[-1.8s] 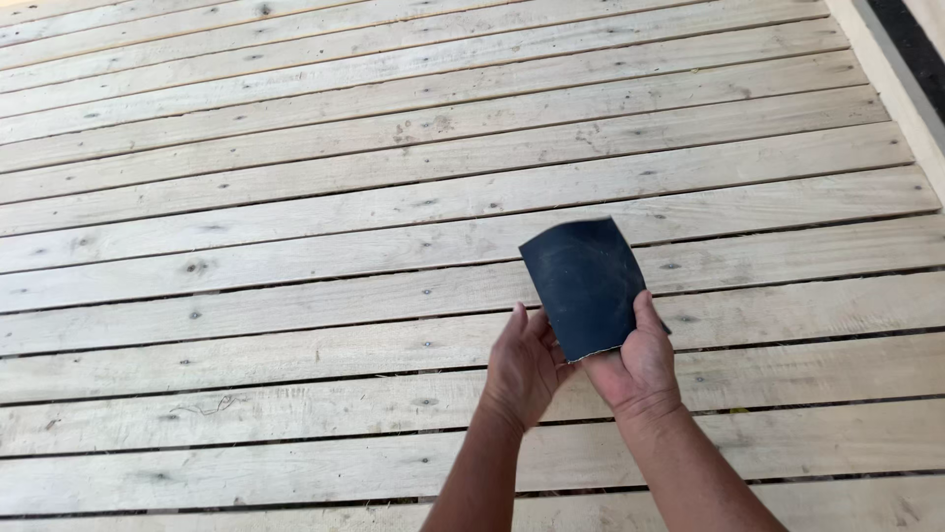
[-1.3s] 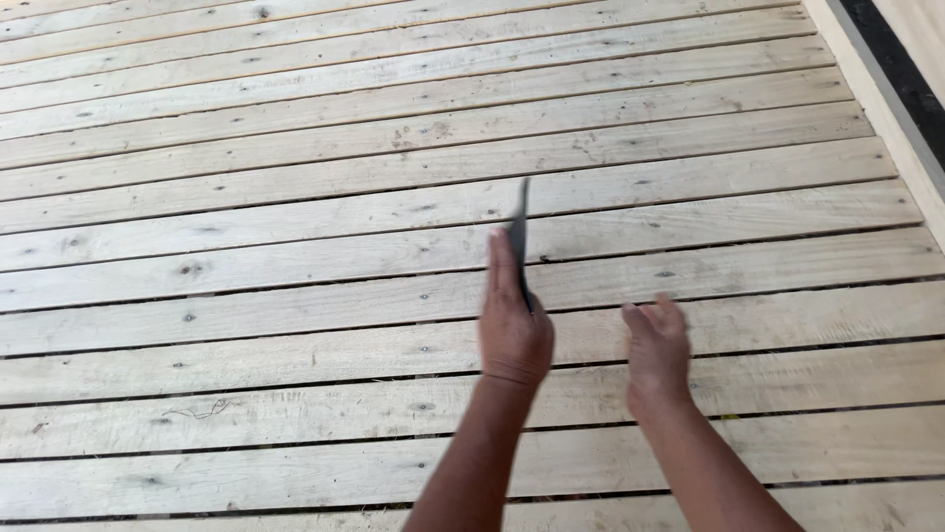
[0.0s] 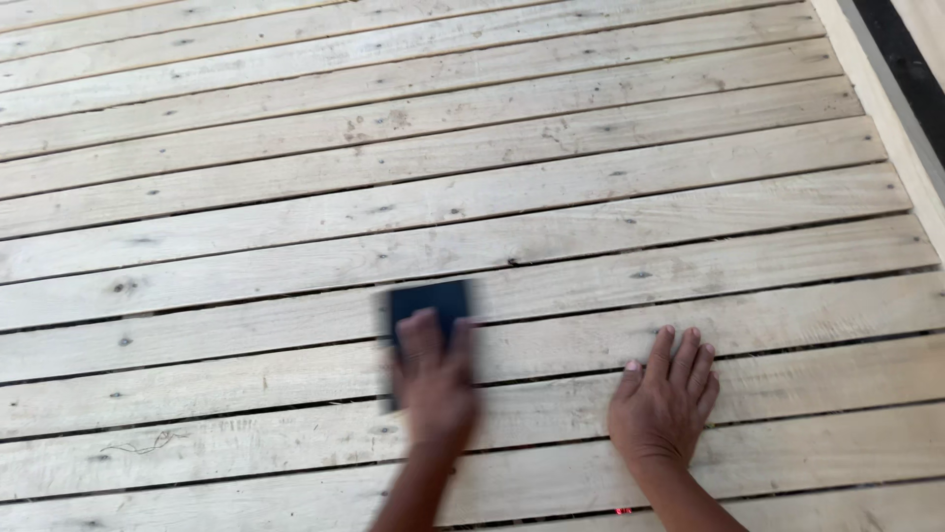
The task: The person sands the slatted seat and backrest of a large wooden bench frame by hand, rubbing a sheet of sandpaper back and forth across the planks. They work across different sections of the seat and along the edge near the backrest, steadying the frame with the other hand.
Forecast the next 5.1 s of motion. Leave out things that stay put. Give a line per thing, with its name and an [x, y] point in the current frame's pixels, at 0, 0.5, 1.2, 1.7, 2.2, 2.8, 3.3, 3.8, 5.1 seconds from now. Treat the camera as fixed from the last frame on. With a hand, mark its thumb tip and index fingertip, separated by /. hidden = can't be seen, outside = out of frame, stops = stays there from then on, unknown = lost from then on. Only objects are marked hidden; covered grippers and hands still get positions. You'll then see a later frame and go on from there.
black sandpaper sheet: [430, 343] [538, 295] [386, 349] [395, 386] [456, 386] [503, 373] [666, 370] [695, 373] [751, 363]
left hand: [461, 354]/[466, 303] [583, 334]/[585, 288] [430, 362]/[433, 321] [415, 403]/[432, 354] [501, 417]/[493, 357] [534, 398]/[546, 341] [692, 399]/[716, 352] [717, 415]/[729, 351] [775, 420]/[813, 355]
right hand: [632, 363]/[673, 326] [624, 366]/[664, 331] [642, 377]/[667, 335] [651, 365]/[676, 323] [700, 394]/[736, 342] [806, 429]/[860, 382] [825, 428]/[887, 388] [821, 426]/[883, 386] [836, 437]/[881, 396]

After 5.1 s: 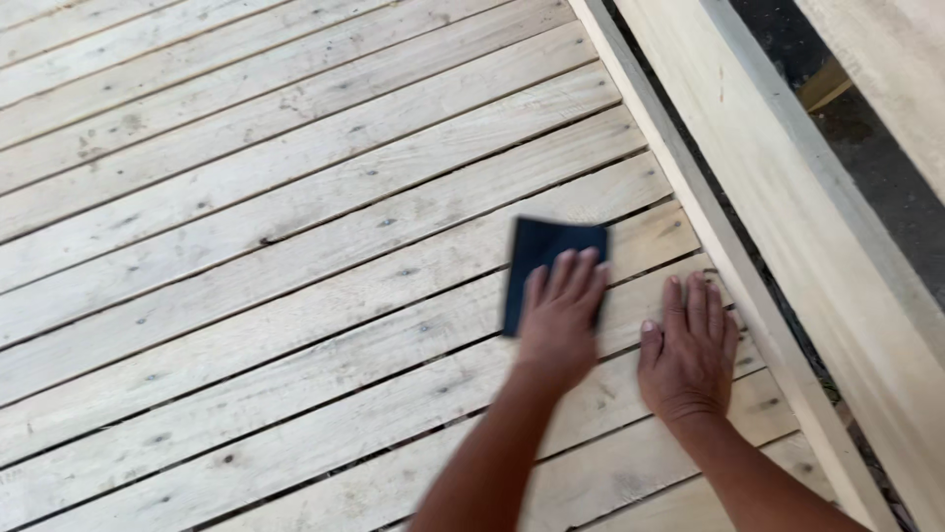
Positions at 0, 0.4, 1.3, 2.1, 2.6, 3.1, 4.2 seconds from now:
black sandpaper sheet: [555, 279] [591, 262] [478, 334] [547, 254] [381, 330] [415, 325] [381, 343]
left hand: [583, 325]/[603, 257] [622, 316]/[622, 254] [526, 356]/[525, 303] [589, 287]/[590, 216] [440, 324]/[432, 269] [442, 336]/[446, 285] [409, 365]/[422, 318]
right hand: [647, 325]/[676, 278] [649, 330]/[680, 285] [644, 336]/[677, 289] [676, 345]/[720, 293] [679, 343]/[690, 293] [686, 336]/[697, 290] [502, 381]/[509, 330]

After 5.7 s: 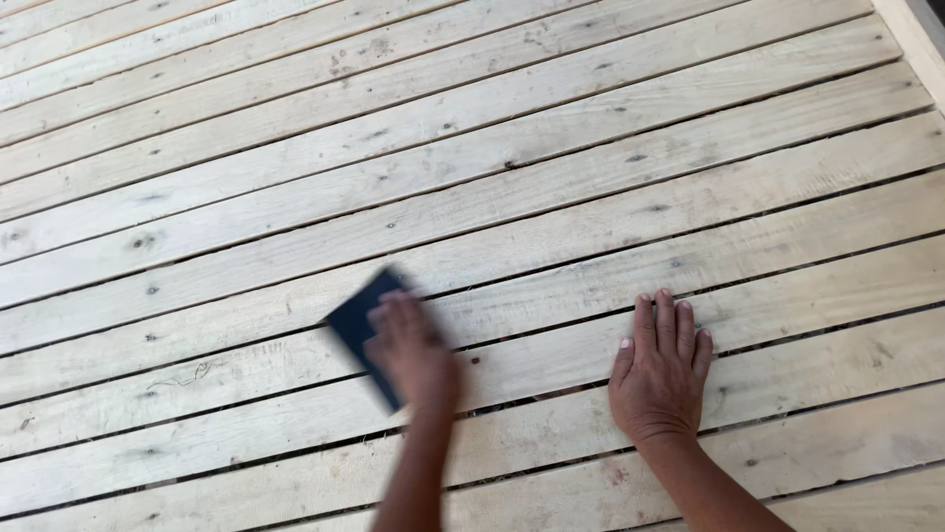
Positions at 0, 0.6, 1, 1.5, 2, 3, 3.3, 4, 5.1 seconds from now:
black sandpaper sheet: [387, 335] [340, 337] [463, 349] [511, 343] [563, 318] [392, 346] [599, 337] [576, 345] [810, 264]
left hand: [426, 329]/[407, 277] [386, 317]/[358, 285] [477, 381]/[498, 317] [523, 373]/[555, 310] [579, 370]/[600, 303] [441, 341]/[412, 299] [625, 382]/[651, 335] [597, 391]/[629, 335] [851, 307]/[892, 249]
right hand: [625, 341]/[646, 293] [631, 338]/[659, 292] [641, 335]/[659, 290] [648, 335]/[663, 286] [685, 334]/[730, 292] [690, 335]/[733, 293] [698, 333]/[732, 292] [821, 354]/[836, 315] [831, 377]/[885, 349]

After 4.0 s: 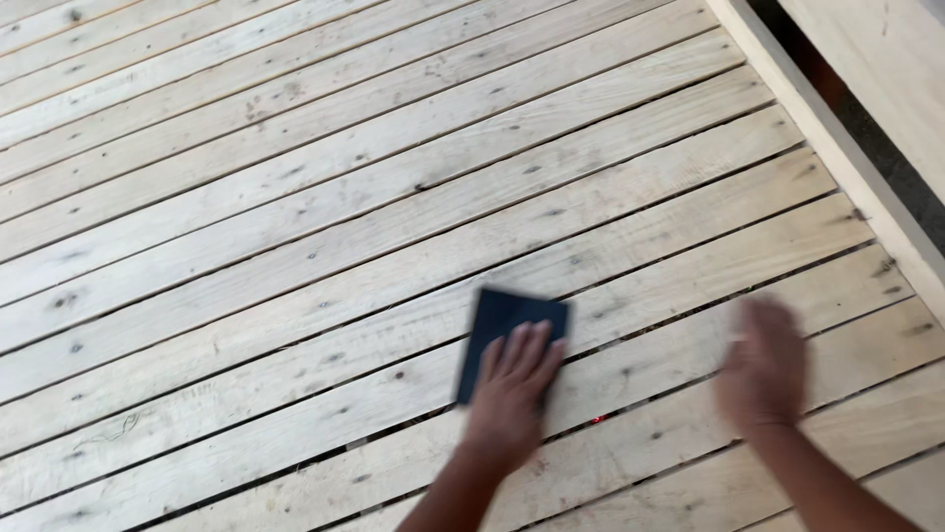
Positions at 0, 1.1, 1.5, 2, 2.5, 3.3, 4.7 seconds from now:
black sandpaper sheet: [514, 350] [709, 249] [745, 248] [726, 261] [526, 335] [680, 270] [678, 309]
left hand: [538, 392]/[562, 335] [747, 283]/[773, 227] [803, 287]/[809, 216] [794, 303]/[787, 239] [583, 342]/[563, 294] [714, 316]/[727, 251] [685, 360]/[738, 318]
right hand: [735, 329]/[741, 293] [748, 350]/[790, 318] [714, 362]/[789, 322] [714, 362]/[786, 322] [743, 350]/[790, 320] [750, 351]/[797, 320] [751, 363]/[768, 321]

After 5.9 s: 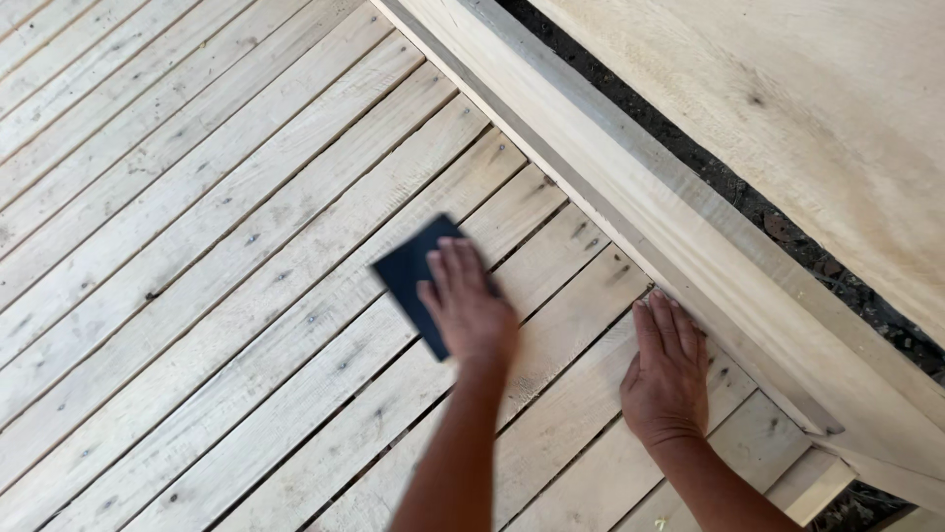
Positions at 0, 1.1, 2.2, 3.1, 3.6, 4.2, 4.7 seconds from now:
black sandpaper sheet: [437, 284] [560, 299] [475, 284] [464, 277] [477, 278] [451, 289] [485, 282]
left hand: [494, 282]/[463, 236] [605, 339]/[601, 267] [531, 303]/[516, 254] [508, 303]/[505, 244] [516, 309]/[519, 251] [492, 323]/[495, 265] [540, 299]/[527, 239]
right hand: [641, 349]/[642, 303] [641, 353]/[644, 303] [645, 341]/[647, 295] [653, 332]/[657, 285] [627, 339]/[662, 298] [612, 345]/[651, 304] [620, 344]/[652, 302]

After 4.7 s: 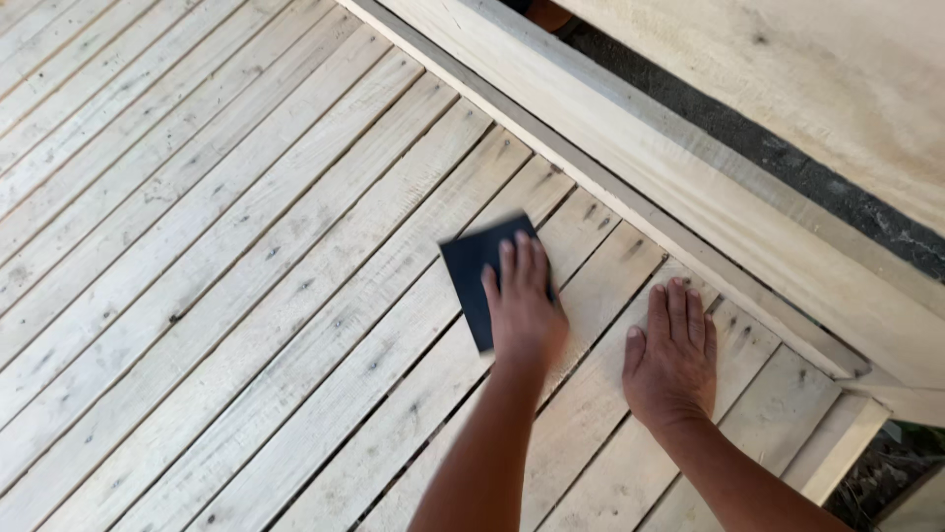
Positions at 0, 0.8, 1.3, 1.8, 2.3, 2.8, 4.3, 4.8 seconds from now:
black sandpaper sheet: [498, 279] [522, 304] [507, 293] [627, 328] [529, 303] [588, 309] [538, 230] [567, 188]
left hand: [554, 291]/[536, 234] [560, 336]/[565, 264] [556, 307]/[553, 253] [632, 332]/[639, 325] [525, 265]/[530, 277] [532, 298]/[524, 293] [488, 255]/[447, 224] [488, 215]/[448, 178]
right hand: [635, 328]/[662, 284] [701, 338]/[704, 293] [734, 354]/[730, 324] [723, 303]/[720, 284] [520, 416]/[564, 294] [609, 330]/[612, 301] [522, 281]/[504, 234] [573, 216]/[574, 189]

